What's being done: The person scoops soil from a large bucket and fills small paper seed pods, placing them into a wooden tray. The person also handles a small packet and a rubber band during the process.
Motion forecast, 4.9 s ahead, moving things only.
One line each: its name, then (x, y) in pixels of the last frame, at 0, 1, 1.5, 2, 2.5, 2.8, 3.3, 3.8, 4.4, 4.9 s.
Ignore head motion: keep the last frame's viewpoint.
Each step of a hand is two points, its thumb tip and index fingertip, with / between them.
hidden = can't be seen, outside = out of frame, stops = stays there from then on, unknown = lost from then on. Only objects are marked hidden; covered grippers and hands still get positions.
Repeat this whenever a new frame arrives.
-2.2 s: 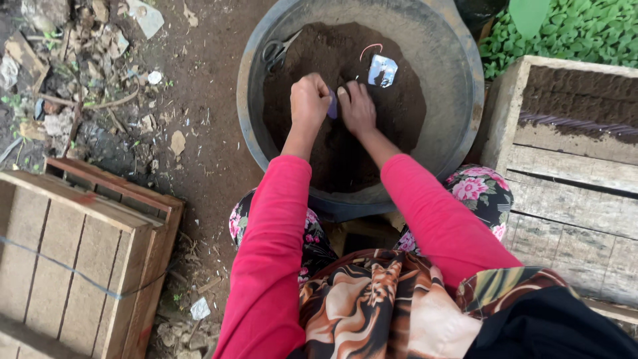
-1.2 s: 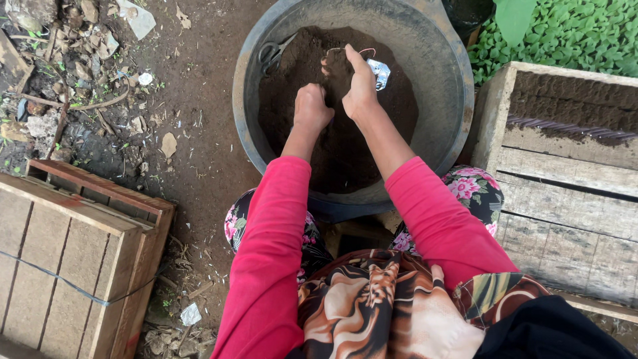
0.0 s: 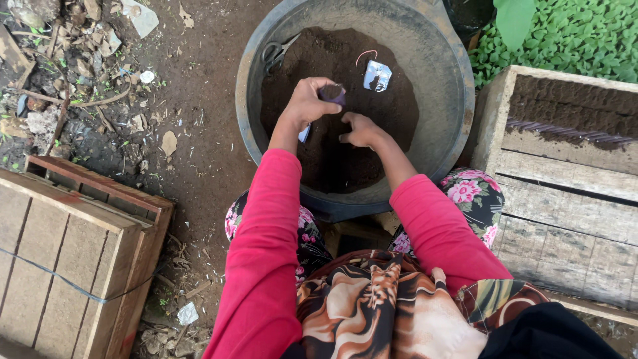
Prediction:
small purple seed pod sleeve: (332, 95) (383, 91) outside (636, 124) hidden hidden hidden hidden hidden hidden
small purple seed pod sleeve: hidden hidden hidden hidden (316, 96) (350, 103) (334, 96) hidden hidden (330, 93)
left hand: (341, 109)/(343, 94) (378, 108)/(380, 71) (298, 122)/(301, 115) (304, 122)/(284, 109) (314, 98)/(317, 98) (351, 88)/(345, 95) (331, 101)/(327, 96) (315, 97)/(319, 92) (328, 109)/(324, 105) (322, 106)/(321, 101)
right hand: (336, 136)/(341, 122) (389, 100)/(389, 82) outside outside (380, 83)/(377, 76) (346, 100)/(348, 96) (354, 121)/(367, 127) (358, 73)/(350, 86) (360, 40)/(346, 43) (344, 92)/(338, 91)

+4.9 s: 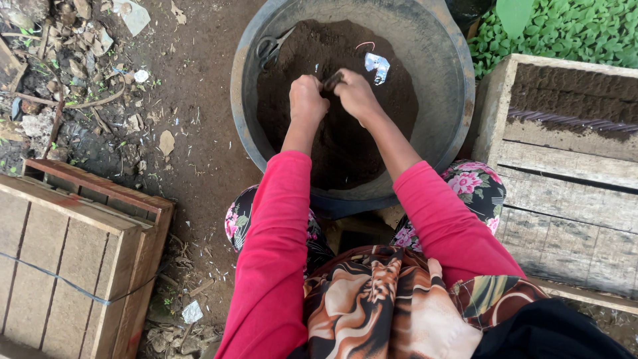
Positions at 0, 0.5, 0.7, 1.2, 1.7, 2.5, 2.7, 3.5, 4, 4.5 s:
small purple seed pod sleeve: (327, 90) (330, 88) (342, 84) (456, 69) outside hidden hidden hidden hidden hidden
small purple seed pod sleeve: hidden hidden hidden hidden hidden hidden (310, 113) (340, 91) (329, 87) (322, 73)
left hand: (319, 103)/(318, 98) (322, 102)/(326, 81) (353, 104)/(334, 94) (338, 96)/(334, 73) (296, 115)/(298, 113) (298, 115)/(303, 113) (311, 113)/(294, 105) (329, 90)/(333, 92) (320, 86)/(318, 78) (320, 80)/(321, 78)
right hand: (341, 89)/(335, 88) (345, 89)/(341, 86) (364, 86)/(355, 73) (460, 79)/(468, 61) outside (529, 15)/outside (395, 42)/(411, 21) (361, 100)/(362, 97) (333, 82)/(334, 84) (335, 87)/(336, 82)

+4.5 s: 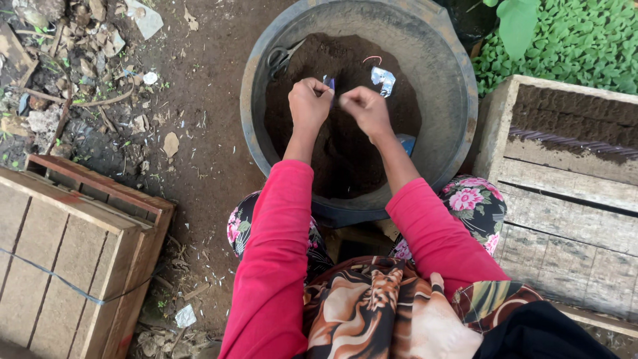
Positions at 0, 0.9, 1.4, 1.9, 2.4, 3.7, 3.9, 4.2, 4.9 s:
small purple seed pod sleeve: (330, 86) (329, 95) (330, 97) (331, 99) (350, 92) outside outside hidden hidden
small bluish-purple seed pod sleeve: (406, 145) (406, 145) (406, 145) (406, 145) (406, 145) (403, 141) (402, 141) (407, 105) (358, 86)
left hand: (328, 93)/(329, 91) (316, 100)/(322, 96) (326, 107)/(324, 104) (323, 107)/(325, 93) (359, 112)/(343, 102) (402, 135)/(411, 131) (395, 132)/(402, 133) (401, 105)/(402, 105) (351, 86)/(349, 90)
right hand: (341, 99)/(343, 95) (362, 49)/(353, 50) (352, 44)/(333, 49) (337, 105)/(332, 104) (363, 101)/(362, 78) outside outside (578, 73)/(583, 55) (374, 80)/(381, 67)

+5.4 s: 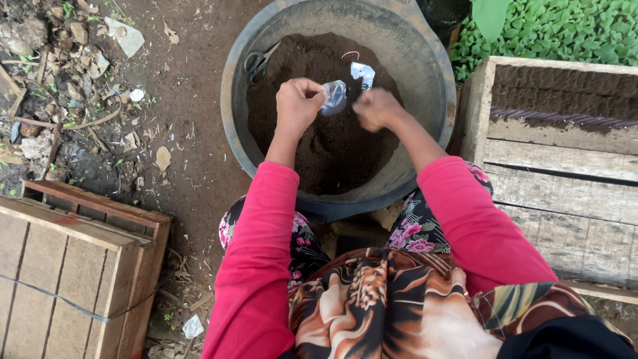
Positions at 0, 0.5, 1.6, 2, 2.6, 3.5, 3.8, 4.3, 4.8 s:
small bluish-purple seed pod sleeve: (333, 98) (307, 96) (313, 99) (314, 100) (317, 88) (361, 74) (543, 72) outside hidden
left hand: (321, 94)/(323, 92) (300, 94)/(304, 87) (307, 107)/(300, 104) (307, 106)/(308, 90) (327, 104)/(323, 92) (362, 94)/(360, 57) (303, 116)/(285, 100) (280, 129)/(280, 126) (289, 119)/(276, 111)
right hand: (354, 108)/(358, 113) (337, 102)/(347, 113) (322, 51)/(307, 58) (319, 111)/(315, 104) (334, 88)/(330, 80) (366, 89)/(363, 69) (529, 80)/(531, 69) outside unknown

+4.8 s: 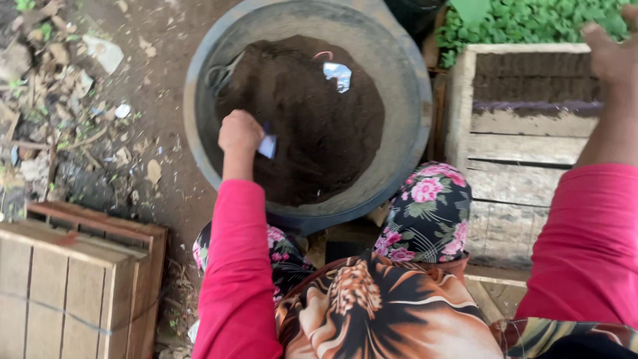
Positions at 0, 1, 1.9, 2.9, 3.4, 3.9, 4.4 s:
small purple seed pod sleeve: hidden (271, 101) hidden (283, 107) (299, 93) (522, 65) outside
left hand: (259, 134)/(246, 126) (268, 105)/(262, 101) (276, 112)/(276, 108) (271, 117)/(270, 94) (313, 113)/(303, 74) (271, 131)/(255, 110) (263, 138)/(260, 134)

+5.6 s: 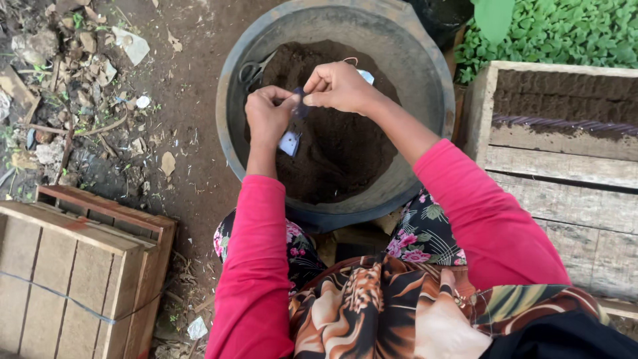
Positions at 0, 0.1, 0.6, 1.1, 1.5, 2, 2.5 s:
left hand: (297, 98)/(294, 102) (303, 93)/(298, 101) (293, 107)/(289, 100) (289, 102)/(290, 92) (296, 109)/(294, 105) (301, 114)/(298, 106) (296, 113)/(295, 97)
right hand: (306, 101)/(309, 95) (300, 105)/(303, 98) (337, 107)/(348, 116) (315, 64)/(319, 78) (320, 47)/(302, 53) (306, 65)/(298, 65) (309, 111)/(301, 108)

